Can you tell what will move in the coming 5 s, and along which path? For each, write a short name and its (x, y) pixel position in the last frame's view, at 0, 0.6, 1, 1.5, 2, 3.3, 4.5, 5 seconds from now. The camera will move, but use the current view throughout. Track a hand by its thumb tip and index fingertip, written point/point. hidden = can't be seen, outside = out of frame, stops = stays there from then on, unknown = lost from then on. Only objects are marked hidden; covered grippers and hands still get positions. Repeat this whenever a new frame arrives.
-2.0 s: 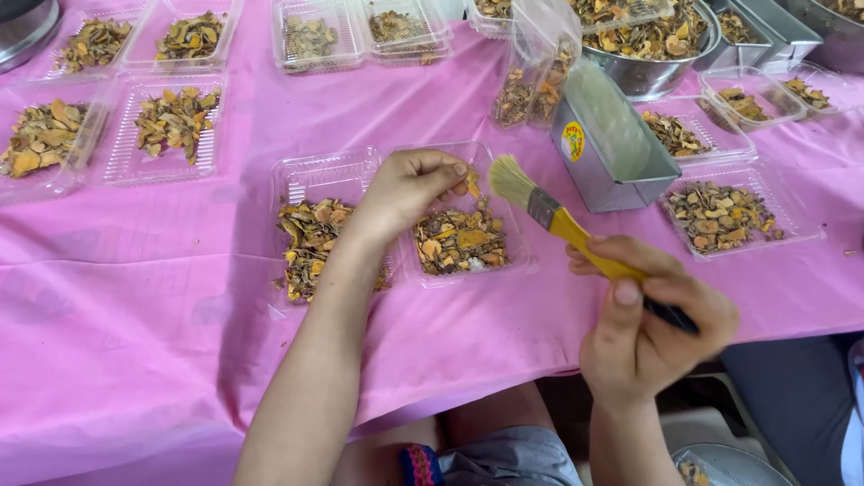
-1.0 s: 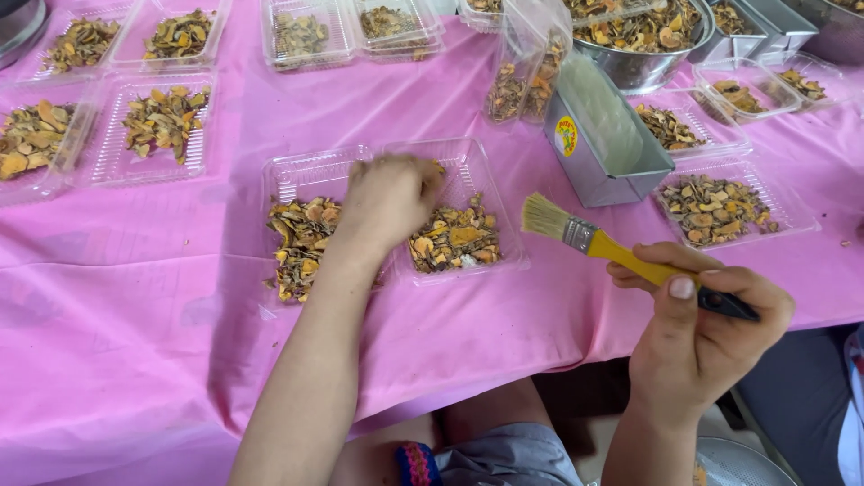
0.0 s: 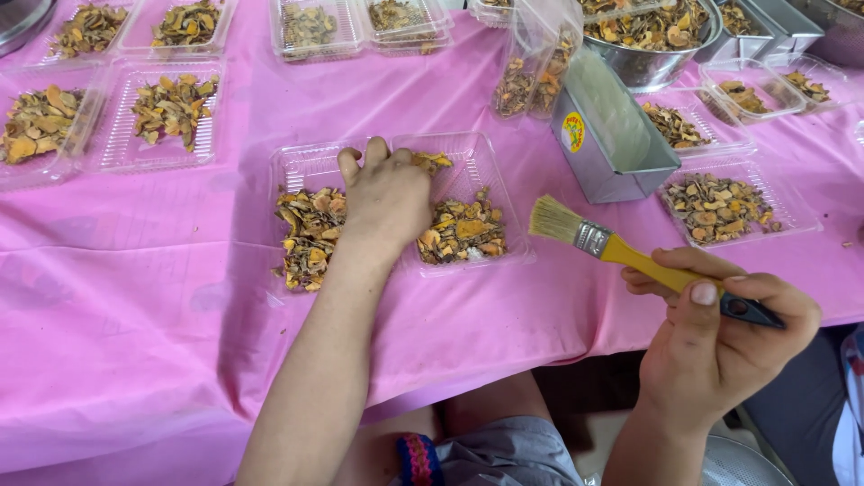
yellow-handled paintbrush: (645, 263) (648, 267) (636, 260) (575, 229) (588, 235) (567, 233) (650, 276) (622, 277)
small tan dried slice: hidden hidden (464, 174) (466, 171) (482, 170) (458, 143) hidden hidden
left hand: (403, 211)/(413, 204) (413, 201)/(428, 204) (458, 188)/(471, 167) (454, 174)/(471, 161) (468, 169)/(489, 159) (458, 148)/(465, 137) (434, 222)/(421, 222) (447, 222)/(433, 227)
right hand: (704, 285)/(743, 289) (703, 284)/(735, 289) (688, 280)/(723, 280) (616, 254)/(643, 247) (648, 273)/(676, 271) (604, 254)/(635, 249) (717, 300)/(750, 306) (675, 295)/(706, 293)

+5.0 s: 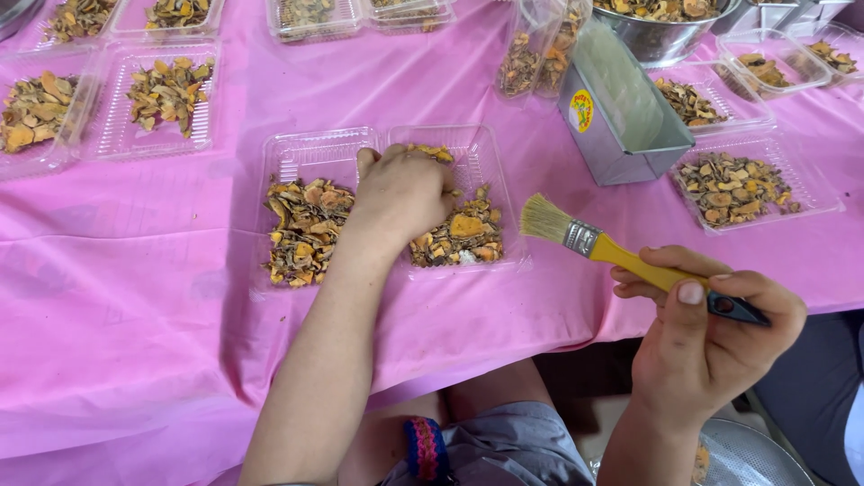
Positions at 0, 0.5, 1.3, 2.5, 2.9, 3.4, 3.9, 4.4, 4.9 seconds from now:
yellow-handled paintbrush: (635, 265) (619, 260) (584, 231) (611, 265) (540, 236) (600, 245) (622, 256) (565, 236) (584, 240)
small brown dried sliver: hidden hidden (477, 182) (474, 157) stops
left hand: (452, 208)/(438, 213) (411, 210)/(430, 219) (471, 185)/(493, 131) (413, 200)/(419, 204) (455, 177)/(459, 177) (437, 159)/(450, 168) (451, 217)/(427, 215) (473, 174)/(487, 184) (479, 169)/(488, 167)
right hand: (691, 283)/(725, 282) (677, 279)/(709, 277) (620, 257)/(628, 246) (664, 289)/(693, 287) (580, 253)/(602, 258) (644, 260)/(676, 264) (679, 280)/(712, 281) (602, 271)/(608, 265) (626, 260)/(653, 258)

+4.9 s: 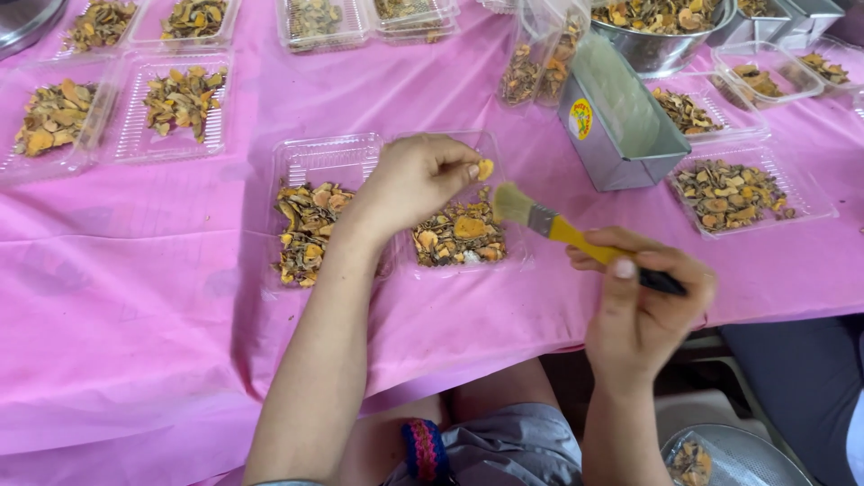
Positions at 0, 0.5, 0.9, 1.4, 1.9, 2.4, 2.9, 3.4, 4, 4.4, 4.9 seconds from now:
yellow-handled paintbrush: (583, 243) (583, 245) (568, 240) (559, 243) (599, 237) (582, 244) (582, 246) (584, 249) (595, 237) (598, 238) (596, 244)
small round yellow dried slice: (483, 169) (485, 186) (480, 168) (465, 169) (446, 177) (442, 176) (444, 184) (476, 148) stops
left hand: (481, 175)/(490, 173) (479, 190)/(500, 177) (478, 181)/(497, 175) (457, 171)/(471, 160) (445, 188)/(447, 192) (449, 192)/(450, 182) (443, 186)/(453, 178) (467, 156)/(479, 153) (480, 241)/(469, 217) (469, 217)/(471, 212) (471, 229)/(468, 225)
right hand: (624, 262)/(649, 260) (634, 278)/(661, 273) (612, 288)/(646, 285) (596, 256)/(616, 258) (668, 245)/(664, 248) (654, 246)/(655, 241) (651, 246)/(651, 240) (654, 246)/(654, 237) (668, 252)/(667, 244) (669, 252)/(672, 246) (665, 255)/(669, 252)

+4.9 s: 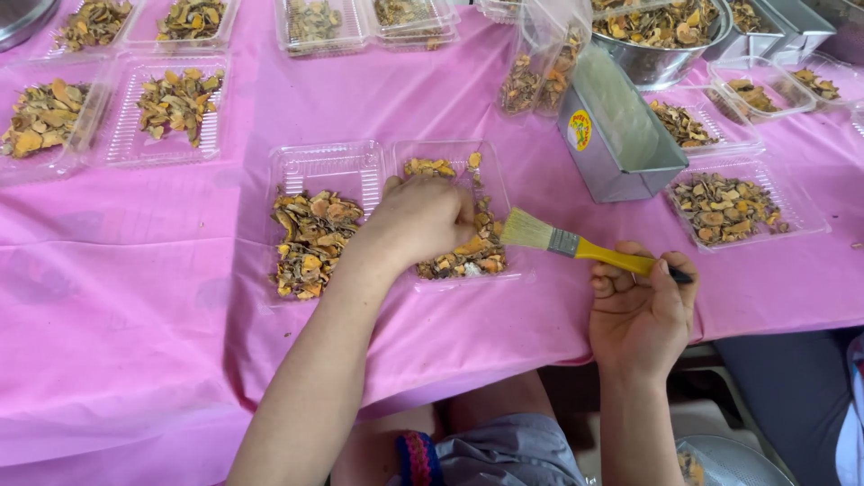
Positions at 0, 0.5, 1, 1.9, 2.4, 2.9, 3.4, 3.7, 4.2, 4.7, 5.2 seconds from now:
yellow-handled paintbrush: (595, 252) (597, 250) (616, 247) (596, 229) (613, 219) (586, 232) (588, 224) (613, 223) (629, 251) (634, 270) (625, 273)
large flat orange dried slice: (470, 243) (473, 230) (482, 191) (477, 167) (485, 177) (487, 164) (485, 168) (476, 164) (445, 170) (462, 168) (462, 168)
left hand: (471, 237)/(467, 232) (467, 237)/(473, 233) (472, 191)/(475, 208) (475, 175)/(472, 184) (478, 179)/(499, 176) (480, 159)/(493, 147) (487, 170)/(495, 163) (477, 165)/(486, 164) (436, 179)/(445, 172) (421, 181)/(410, 184) (392, 204)/(405, 195)
right hand: (664, 265)/(668, 262) (662, 261)/(666, 254) (682, 287)/(711, 283) (642, 256)/(651, 253) (691, 242)/(715, 238) (644, 268)/(667, 262) (632, 273)/(645, 266) (665, 277)/(706, 279) (685, 270)/(712, 269) (696, 285)/(723, 287) (683, 288)/(710, 290)

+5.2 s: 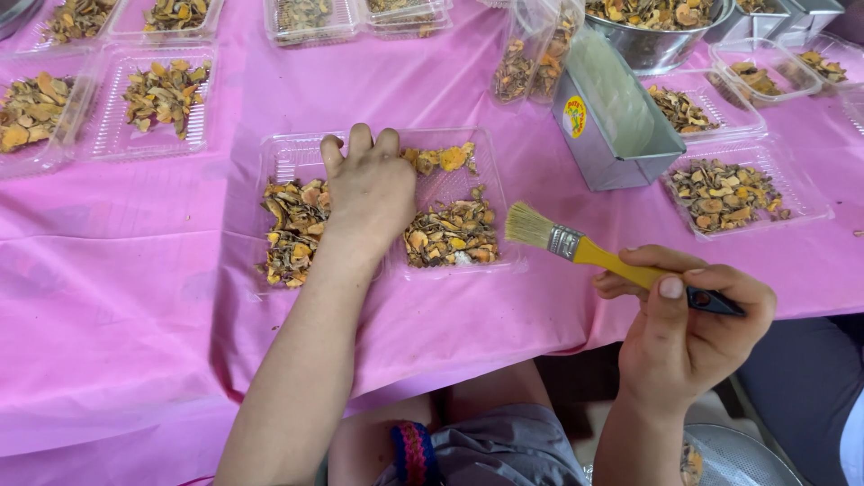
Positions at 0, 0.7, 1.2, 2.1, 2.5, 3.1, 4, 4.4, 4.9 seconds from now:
yellow-handled paintbrush: (614, 262) (587, 238) (598, 237) (549, 235) (570, 241) (629, 252) (618, 257) (579, 253) (605, 248)
small orange dried chip: hidden (478, 171) (480, 172) (467, 158) (466, 165) (420, 164) hidden hidden hidden
left hand: (382, 195)/(396, 187) (470, 170)/(483, 167) (478, 177)/(496, 164) (469, 159)/(482, 150) (461, 166)/(469, 161) (427, 184)/(431, 159) (437, 206)/(448, 213) (460, 201)/(481, 188) (466, 191)/(486, 177)
right hand: (672, 276)/(700, 278) (640, 294)/(674, 293) (682, 274)/(701, 271) (589, 267)/(604, 260) (612, 265)/(637, 258) (691, 275)/(718, 278) (677, 276)/(703, 278) (614, 282)/(623, 276) (665, 279)/(691, 277)

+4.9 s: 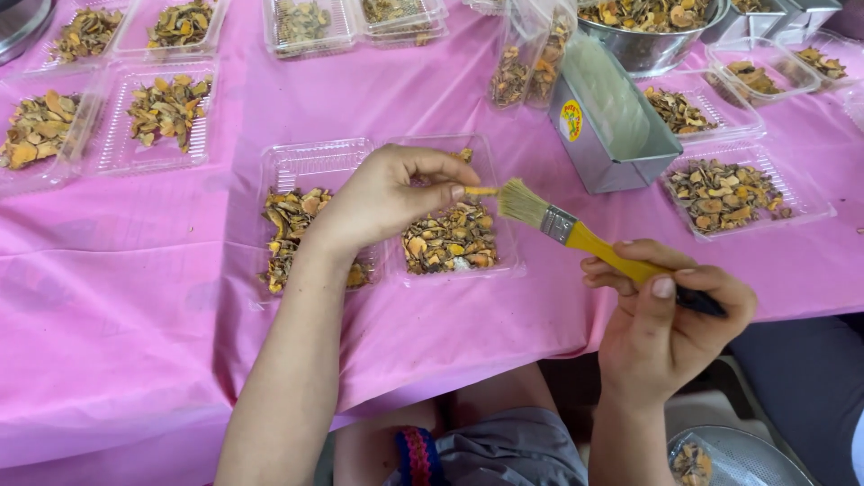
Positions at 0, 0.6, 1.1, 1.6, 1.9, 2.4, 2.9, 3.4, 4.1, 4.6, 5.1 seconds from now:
yellow-handled paintbrush: (602, 250) (566, 256) (597, 231) (599, 259) (619, 244) (575, 236) stops
narrow orange dried slice: (479, 190) (486, 178) (471, 165) (435, 166) hidden hidden hidden hidden hidden hidden hidden
thin brown dried sliver: hidden hidden hidden hidden hidden hidden (430, 204) (437, 198) (432, 194) (412, 184) hidden
left hand: (462, 196)/(482, 182) (485, 197)/(488, 184) (470, 176)/(476, 158) (424, 173)/(422, 185) (432, 173)/(430, 164) (428, 248)/(426, 233) (434, 217)/(431, 211) (439, 206)/(437, 204) (416, 206)/(433, 203) (410, 199)/(412, 192) (415, 201)/(417, 200)
right hand: (662, 280)/(689, 278) (616, 281)/(640, 278) (667, 284)/(703, 279) (658, 280)/(684, 277) (683, 262)/(712, 261) (650, 249)/(655, 243) (643, 253)/(650, 245) stops

